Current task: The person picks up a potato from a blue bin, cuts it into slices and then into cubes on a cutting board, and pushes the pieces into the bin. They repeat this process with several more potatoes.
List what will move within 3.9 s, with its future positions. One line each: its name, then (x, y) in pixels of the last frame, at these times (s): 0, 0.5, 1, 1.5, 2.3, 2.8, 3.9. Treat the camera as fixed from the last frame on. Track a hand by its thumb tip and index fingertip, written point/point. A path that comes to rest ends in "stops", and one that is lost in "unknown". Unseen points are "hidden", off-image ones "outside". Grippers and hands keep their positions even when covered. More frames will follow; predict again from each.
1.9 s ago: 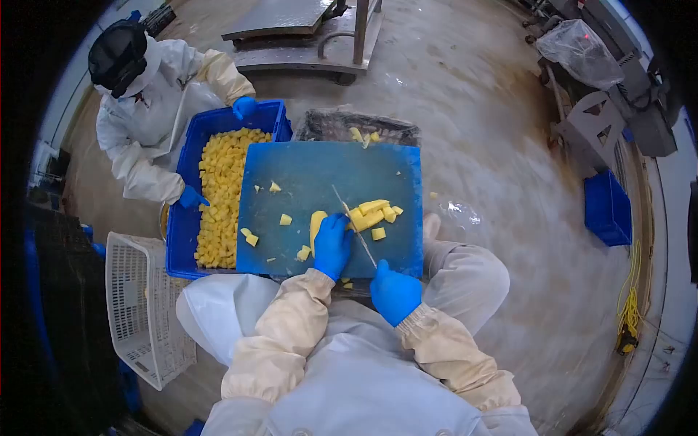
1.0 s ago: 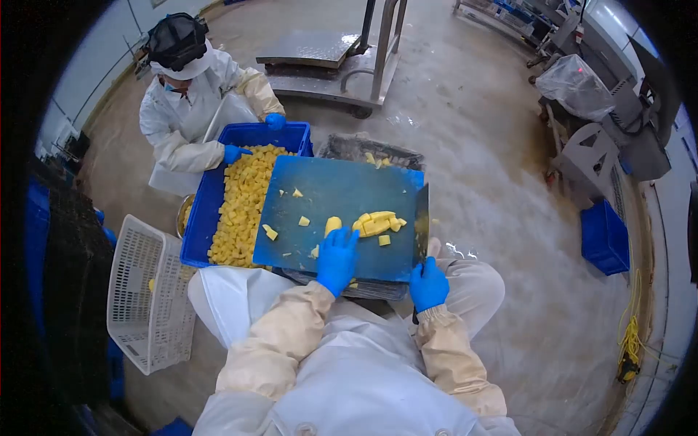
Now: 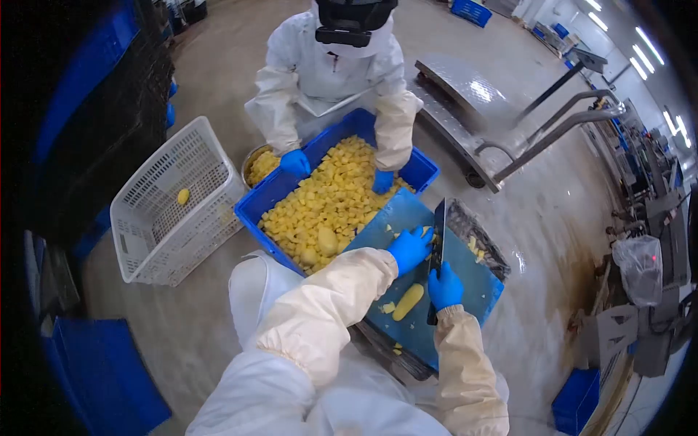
steel cleaver: (437, 241) (388, 205) (459, 321) (444, 330) (445, 316) (440, 301) (458, 322)
long peeled potato slab: (408, 302) (408, 302) (414, 293) (422, 302) (424, 303) (426, 305) (443, 304)
left hand: (422, 253)/(427, 246) (352, 191)/(358, 172) (408, 302)/(413, 294) (420, 308)/(420, 288) (427, 303)/(425, 290) (429, 304)/(424, 290) (438, 308)/(447, 299)
right hand: (432, 271)/(439, 271) (391, 238)/(396, 239) (447, 353)/(448, 352) (435, 361)/(438, 363) (433, 358)/(438, 360) (431, 343)/(436, 341) (447, 358)/(450, 359)

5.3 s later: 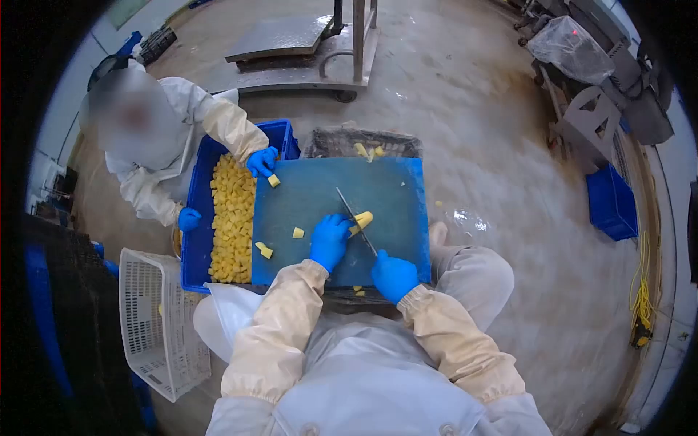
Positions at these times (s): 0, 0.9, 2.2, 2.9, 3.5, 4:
steel cleaver: (358, 222) (346, 227) (338, 225) (405, 229) (389, 231) (372, 248)
long peeled potato slab: (359, 223) (357, 224) (356, 224) (316, 206) (285, 192) (285, 192)
left hand: (347, 234)/(350, 225) (342, 238)/(341, 228) (336, 241)/(335, 233) (334, 211)/(344, 200) (232, 234)/(224, 226) (265, 258)/(254, 241)
right hand: (378, 266)/(383, 263) (368, 271)/(373, 267) (359, 271)/(364, 266) (414, 264)/(414, 260) (398, 265)/(401, 268) (383, 282)/(388, 283)

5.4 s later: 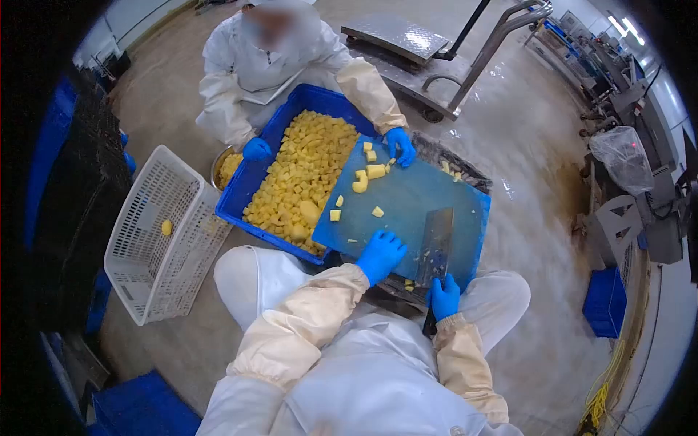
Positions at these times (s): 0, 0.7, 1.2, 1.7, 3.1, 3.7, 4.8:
steel cleaver: (435, 250) (435, 246) (434, 243) (435, 246) (434, 232) (442, 231) (443, 235)
large peeled potato: (310, 211) (310, 211) (310, 211) (310, 211) (310, 211) hidden (290, 205)
small potato offcut: hidden (374, 225) (360, 214) (362, 211) (379, 212) stops
left hand: (394, 255)/(405, 247) (370, 224)/(373, 217) (356, 215)/(358, 211) (358, 218)/(361, 211) (231, 194)/(233, 195) (318, 215)/(321, 213) (285, 215)/(292, 197)
right hand: (434, 279)/(434, 280) (434, 276)/(434, 277) (434, 273)/(433, 275) (435, 274)/(435, 274) (437, 259)/(438, 260) (443, 261)/(443, 259) (441, 269)/(444, 269)

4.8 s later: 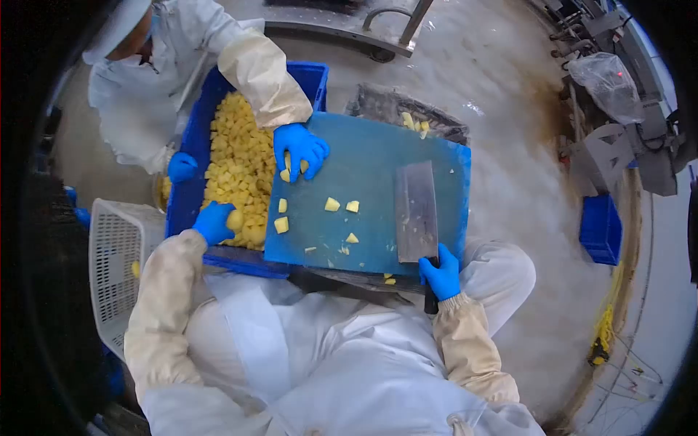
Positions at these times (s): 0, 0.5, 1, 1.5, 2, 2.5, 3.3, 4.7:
steel cleaver: (417, 215) (439, 231) (441, 232) (440, 232) (433, 234) (422, 235) (412, 225) (415, 226)
large peeled potato: (233, 220) (400, 221) (405, 221) (412, 221) (391, 224) (388, 222) (394, 227) (391, 229)
left hand: (231, 236)/(232, 211) (409, 218)/(397, 205) (402, 224)/(389, 203) (417, 227)/(401, 201) (388, 227)/(380, 206) (394, 223)/(377, 203) (395, 228)/(381, 209) (400, 228)/(384, 213)
right hand: (421, 258)/(425, 256) (437, 273)/(444, 270) (442, 280)/(447, 277) (440, 277)/(445, 274) (439, 286)/(444, 283) (434, 286)/(438, 285) (432, 281)/(436, 278) (427, 272)/(430, 268)

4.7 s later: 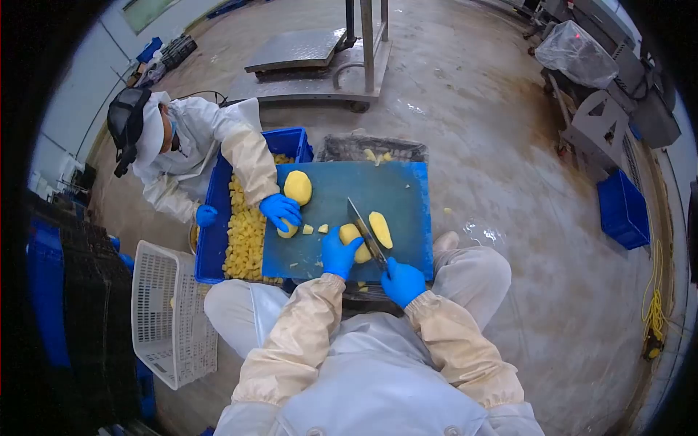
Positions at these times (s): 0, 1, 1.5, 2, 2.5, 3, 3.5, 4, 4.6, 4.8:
steel cleaver: (366, 233) (363, 230) (362, 227) (360, 220) (384, 235) (385, 245) (388, 247) (393, 243) (376, 235) (375, 235)
large peeled potato: (356, 242) (364, 237) (364, 238) (364, 236) (365, 235) (358, 237) (361, 232) (367, 233) stops
left hand: (360, 239)/(347, 230) (361, 235)/(352, 223) (362, 237)/(354, 223) (362, 236)/(353, 224) (361, 235)/(350, 220) (349, 236)/(338, 221) (372, 233)/(358, 218) (367, 238)/(360, 223) (371, 241)/(369, 228) (371, 241)/(369, 227)
right hand: (385, 272)/(390, 269) (384, 279)/(389, 274) (382, 278)/(388, 271) (377, 264)/(382, 257) (402, 281)/(407, 277) (408, 290)/(412, 285) (407, 291)/(412, 287) (411, 287)/(416, 282) (395, 282)/(399, 277) (396, 283)/(401, 277)

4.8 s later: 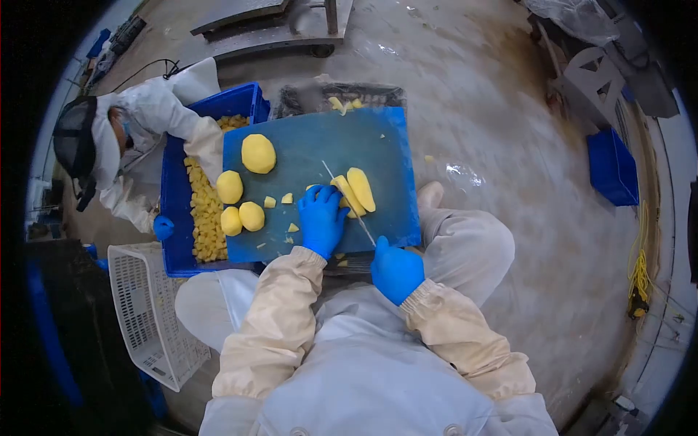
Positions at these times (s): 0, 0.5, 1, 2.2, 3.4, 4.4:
steel cleaver: (349, 205) (344, 188) (353, 206) (335, 211) (416, 199) (379, 188)
large peeled potato: (344, 196) (341, 197) (325, 199) (335, 206) (345, 204) (348, 199)
left hand: (345, 210)/(341, 194) (342, 209)/(338, 193) (326, 211)/(304, 185) (326, 209)/(313, 193) (373, 175)/(384, 170) (365, 191)/(367, 181)
right hand: (379, 260)/(384, 253) (370, 238)/(376, 232) (376, 259)/(384, 256) (364, 267)/(368, 253) (420, 250)/(429, 249) (401, 244)/(408, 235)

